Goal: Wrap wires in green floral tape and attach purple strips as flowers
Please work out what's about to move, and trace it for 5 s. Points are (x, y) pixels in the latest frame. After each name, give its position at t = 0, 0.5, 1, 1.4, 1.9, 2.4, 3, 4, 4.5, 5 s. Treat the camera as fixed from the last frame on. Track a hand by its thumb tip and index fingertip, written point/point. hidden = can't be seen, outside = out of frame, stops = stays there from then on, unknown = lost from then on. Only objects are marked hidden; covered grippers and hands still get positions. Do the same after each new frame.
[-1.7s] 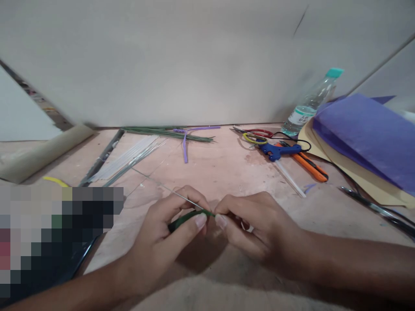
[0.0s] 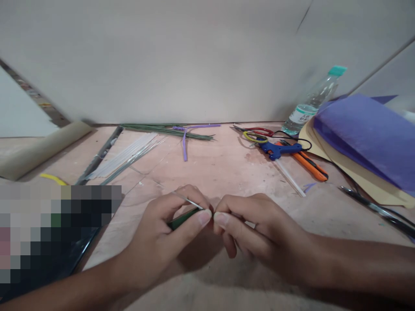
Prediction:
thin metal wires: (202, 208) (210, 212) (199, 212) (197, 211) (210, 217) (208, 222) (209, 216) (201, 217) (200, 212) (211, 217)
green floral tape roll: (181, 220) (183, 219) (179, 223) (181, 221) (178, 218) (178, 222) (186, 209) (182, 223) (181, 219) (181, 222)
left hand: (211, 211)/(211, 225) (208, 209)/(211, 223) (207, 213)/(207, 228) (209, 212)/(206, 231) (207, 209)/(205, 225) (204, 223)/(208, 227) (208, 212)/(211, 226) (212, 218)/(207, 239) (211, 215)/(209, 234) (212, 216)/(210, 233)
right hand: (216, 219)/(222, 242) (214, 221)/(215, 221) (213, 221)/(220, 235) (213, 212)/(220, 236) (213, 222)/(221, 224) (216, 223)/(220, 234) (217, 215)/(223, 240) (216, 224)/(225, 242) (217, 218)/(223, 239) (218, 222)/(219, 231)

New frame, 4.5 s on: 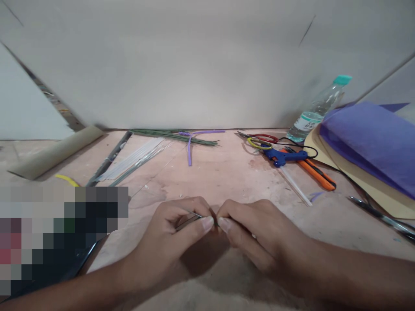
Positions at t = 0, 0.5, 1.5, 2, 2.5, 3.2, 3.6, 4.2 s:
thin metal wires: (204, 217) (214, 223) (218, 224) (216, 227) (217, 231) (216, 225) (216, 227) (215, 228)
left hand: (215, 220)/(212, 239) (216, 221)/(213, 238) (217, 222)/(216, 244) (218, 227)/(212, 240) (217, 230)/(214, 247) (215, 223)/(211, 247) (216, 225)/(215, 244) (216, 221)/(211, 243)
right hand: (221, 223)/(226, 245) (221, 228)/(222, 237) (221, 231)/(224, 233) (223, 232)/(227, 244) (225, 232)/(226, 246) (223, 230)/(222, 236) (224, 231)/(221, 239) (221, 233)/(219, 233)

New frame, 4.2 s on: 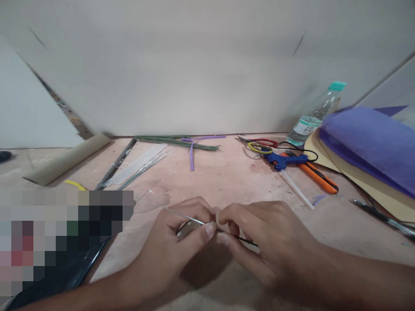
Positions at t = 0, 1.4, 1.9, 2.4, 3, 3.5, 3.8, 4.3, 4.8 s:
green floral tape roll: (187, 229) (189, 229) (189, 229) (192, 231) (209, 250) (202, 250) (206, 250) (209, 247) (204, 247)
left hand: (218, 222)/(214, 244) (215, 225)/(218, 245) (217, 222)/(217, 245) (220, 225)/(218, 245) (220, 228)/(224, 243) (221, 222)/(223, 242) (222, 227)/(225, 241) (221, 229)/(228, 235) (221, 222)/(221, 238)
right hand: (224, 234)/(222, 235) (226, 232)/(226, 242) (227, 228)/(230, 244) (227, 235)/(227, 245) (235, 229)/(234, 248) (227, 232)/(228, 236) (233, 232)/(231, 238) (240, 229)/(236, 243) (225, 231)/(226, 228)

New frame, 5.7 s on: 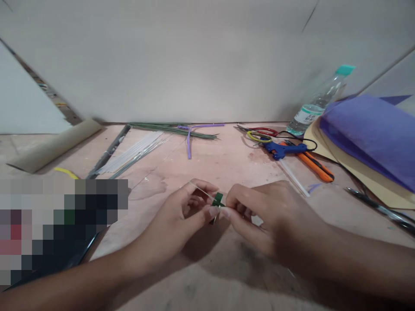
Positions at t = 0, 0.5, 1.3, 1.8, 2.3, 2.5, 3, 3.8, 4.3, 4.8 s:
thin metal wires: (223, 206) (229, 198) (220, 206) (217, 202) (218, 202) (216, 203) (218, 205) (218, 210) (218, 209) (217, 212)
green floral tape roll: (215, 210) (209, 199) (192, 205) (189, 199) (189, 201) (190, 204) (191, 206) (193, 208) (192, 206) (188, 207)
left hand: (222, 207)/(221, 196) (213, 201)/(208, 197) (212, 201)/(209, 212) (204, 197)/(206, 203) (205, 200)/(210, 210) (207, 205)/(211, 214) (207, 206)/(213, 212) (210, 211)/(218, 215) (210, 207)/(215, 208) (208, 208)/(215, 210)
right hand: (230, 210)/(231, 217) (233, 202)/(238, 213) (223, 214)/(229, 229) (219, 202)/(225, 222) (216, 208)/(219, 208) (221, 207)/(224, 215) (225, 208)/(221, 215) (222, 215)/(219, 226) (223, 211)/(222, 218) (223, 213)/(232, 236)

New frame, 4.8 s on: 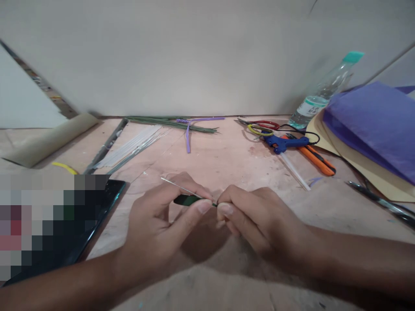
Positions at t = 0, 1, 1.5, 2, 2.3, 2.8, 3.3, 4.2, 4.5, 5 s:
green floral tape roll: (186, 200) (183, 203) (185, 203) (185, 200) (184, 202) (183, 203) (181, 207) (184, 211) stops
left hand: (206, 201)/(213, 203) (206, 198)/(214, 206) (209, 198)/(211, 208) (210, 197)/(210, 208) (211, 199)/(210, 211) (209, 198)/(209, 214) (209, 200)/(208, 213) (212, 204)/(210, 219) (213, 202)/(210, 219) (214, 201)/(207, 219)
right hand: (221, 206)/(230, 229) (222, 208)/(226, 226) (223, 210)/(224, 217) (226, 208)/(222, 223) (219, 212)/(222, 221) (220, 213)/(226, 235) (220, 211)/(227, 224) (222, 213)/(223, 222) (224, 211)/(227, 227) (219, 213)/(220, 224)

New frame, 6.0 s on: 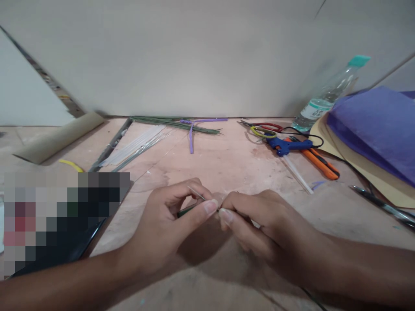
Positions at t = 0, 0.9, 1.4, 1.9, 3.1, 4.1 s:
right hand: (225, 215)/(228, 236) (227, 213)/(232, 231) (222, 215)/(227, 223) (228, 212)/(231, 228) (226, 212)/(222, 220) (226, 212)/(227, 221)

